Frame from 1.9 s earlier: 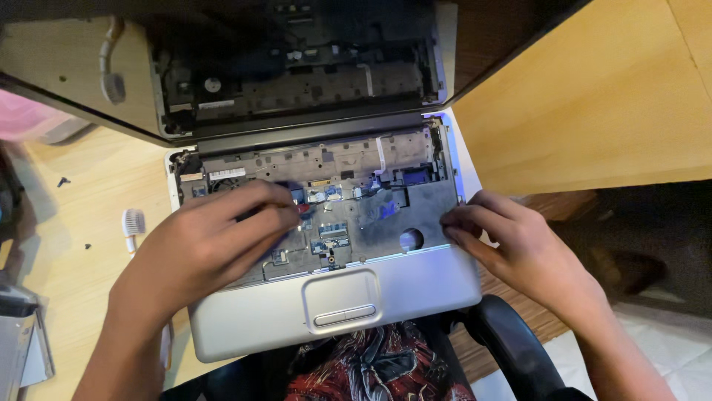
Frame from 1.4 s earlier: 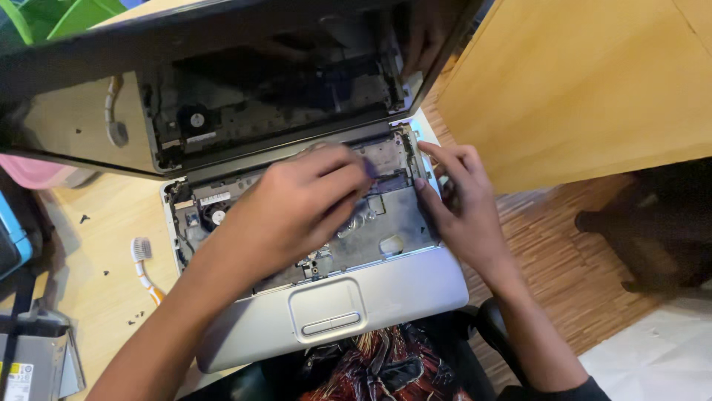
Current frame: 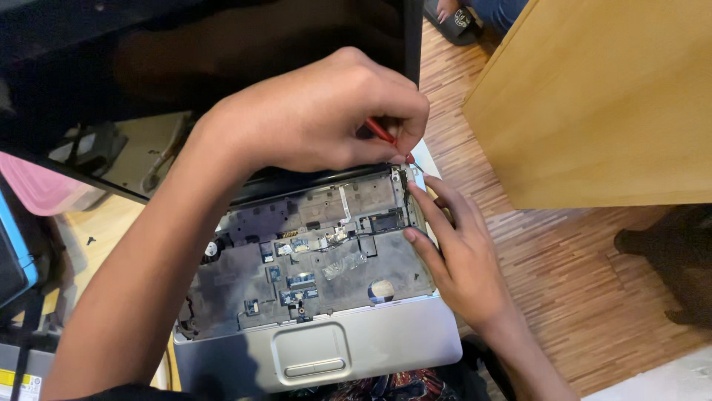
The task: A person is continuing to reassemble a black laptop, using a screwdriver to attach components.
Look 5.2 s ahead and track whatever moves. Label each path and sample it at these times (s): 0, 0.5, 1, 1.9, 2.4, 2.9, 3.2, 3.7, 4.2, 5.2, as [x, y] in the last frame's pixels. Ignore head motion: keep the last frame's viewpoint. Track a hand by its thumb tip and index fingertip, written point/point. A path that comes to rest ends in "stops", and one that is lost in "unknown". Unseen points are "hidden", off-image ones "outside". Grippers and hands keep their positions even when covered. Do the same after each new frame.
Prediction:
open black and silver laptop: [300, 200] [298, 199] [298, 205] [301, 205] [301, 211] [309, 203] [305, 203] [292, 202] [286, 206] [273, 206]
left hand: [397, 161]/[396, 158] [381, 150]/[382, 152] [368, 170]/[376, 180] [382, 177]/[381, 186] [391, 182]/[408, 184] [389, 176]/[406, 165] [389, 182]/[412, 172] [397, 171]/[408, 154] [396, 181]/[418, 167] [388, 160]/[411, 142]
right hand: [411, 238]/[414, 192] [412, 236]/[413, 192] [413, 236]/[414, 192] [418, 236]/[419, 194] [417, 237]/[421, 195] [421, 238]/[422, 195] [420, 238]/[420, 196] [415, 238]/[415, 195] [413, 237]/[416, 196] [422, 149]/[428, 97]

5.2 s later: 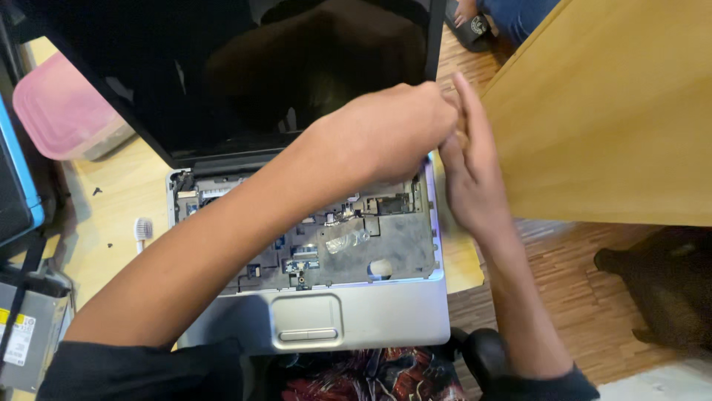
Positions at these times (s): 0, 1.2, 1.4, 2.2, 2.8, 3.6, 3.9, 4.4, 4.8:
left hand: [408, 146]/[431, 131] [396, 156]/[386, 155] [399, 159]/[387, 157] [389, 157]/[388, 150] [415, 163]/[426, 178] [412, 157]/[417, 164] [419, 163]/[429, 169] [421, 167]/[435, 167] [420, 179]/[431, 170]
right hand: [444, 138]/[454, 90] [425, 106]/[405, 90] [428, 106]/[406, 94] [427, 114]/[409, 98] [428, 129]/[416, 114] [422, 137]/[408, 103] [419, 130]/[414, 123] [423, 130]/[418, 128] [425, 122]/[410, 123]

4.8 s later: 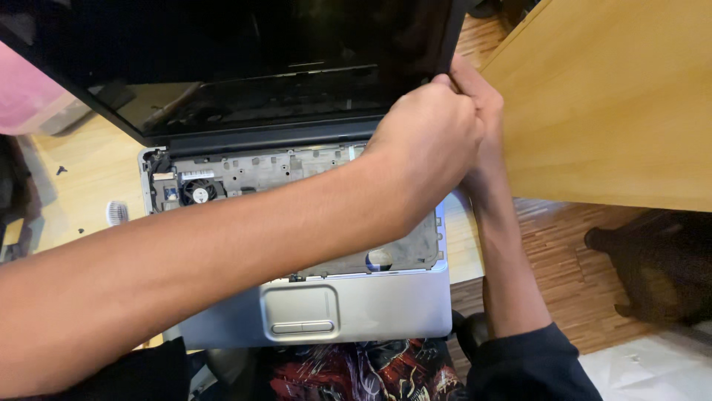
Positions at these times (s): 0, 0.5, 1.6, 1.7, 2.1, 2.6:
left hand: [428, 158]/[439, 148] [451, 135]/[456, 148] [404, 143]/[424, 149] [423, 137]/[436, 148] [439, 160]/[424, 151] [141, 162]/[130, 168]
right hand: [440, 93]/[422, 93] [433, 103]/[429, 95] [436, 104]/[426, 92] [430, 97]/[424, 91] [435, 95]/[423, 86] [437, 86]/[422, 57]

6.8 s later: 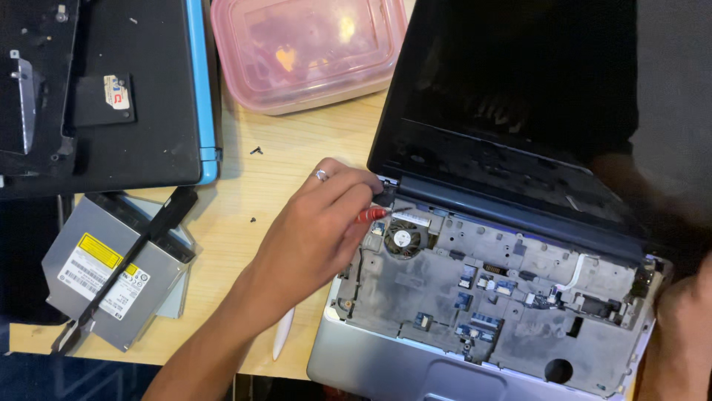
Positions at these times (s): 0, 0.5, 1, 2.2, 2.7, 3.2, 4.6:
red-handled screwdriver: [376, 213] [372, 205] [365, 219] [378, 285] [383, 316] [395, 258] hidden
open black and silver laptop: [512, 228] [516, 227] [522, 215] hidden hidden hidden [513, 217]
left hand: [368, 215]/[369, 216] [376, 208]/[370, 218] [366, 232]/[366, 233] [356, 263]/[357, 275] [360, 283]/[365, 284] [395, 280]/[378, 266] [302, 337]/[287, 332]
right hand: [687, 246]/[697, 210] [690, 250]/[704, 219] [695, 248]/outside unknown

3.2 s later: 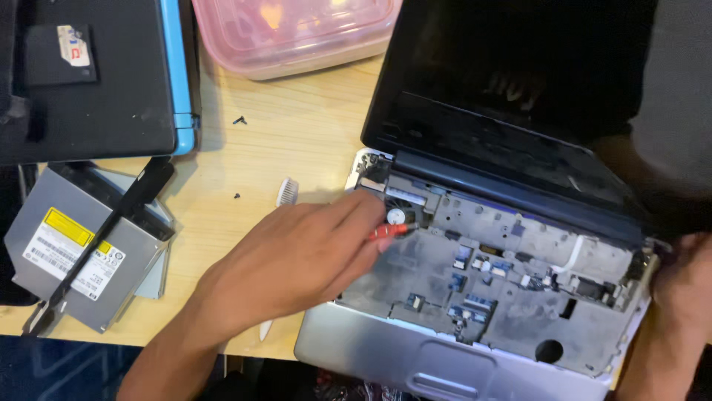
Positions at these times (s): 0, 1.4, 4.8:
white and orange toothbrush: [275, 256] [281, 213] [349, 201]
left hand: [389, 254]/[371, 240] [291, 314]/[275, 309] [299, 231]/[342, 205]

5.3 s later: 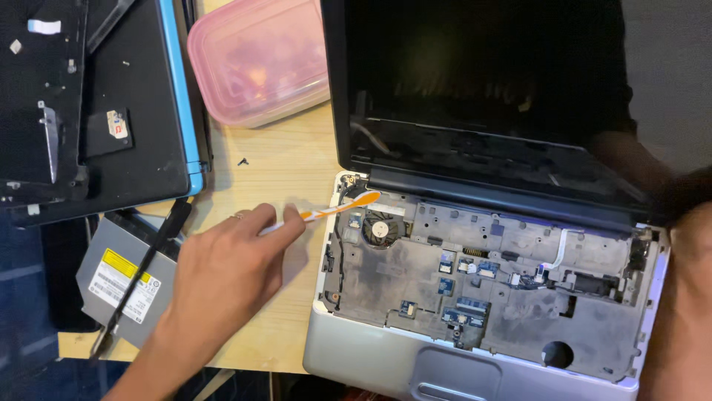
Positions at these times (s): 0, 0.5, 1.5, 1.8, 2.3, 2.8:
white and orange toothbrush: [317, 215] [313, 219] [365, 230] [364, 229] [379, 255] [339, 241]
open black and silver laptop: hidden [495, 215] [476, 199] [473, 195] [480, 206] [491, 204]
left hand: [285, 244]/[305, 224] [268, 243]/[297, 223] [339, 242]/[352, 223] [322, 238]/[350, 229] [324, 267]/[366, 252] [288, 262]/[326, 246]

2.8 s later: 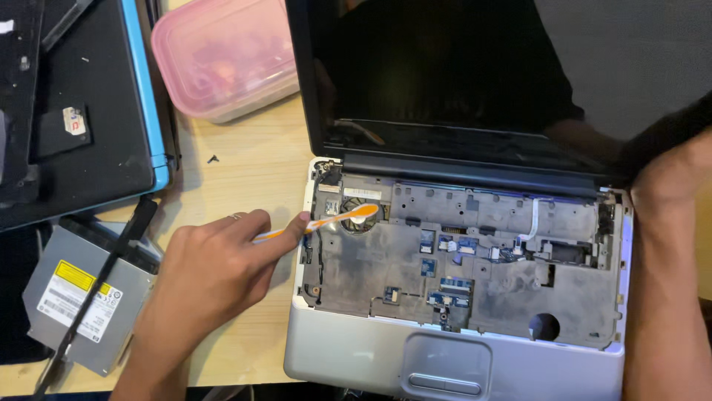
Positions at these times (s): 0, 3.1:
white and orange toothbrush: [316, 224] [375, 283]
open black and silver laptop: [467, 189] [468, 171]
left hand: [263, 249]/[303, 229] [324, 316]/[363, 305]
right hand: outside/[705, 126] outside/[687, 66]

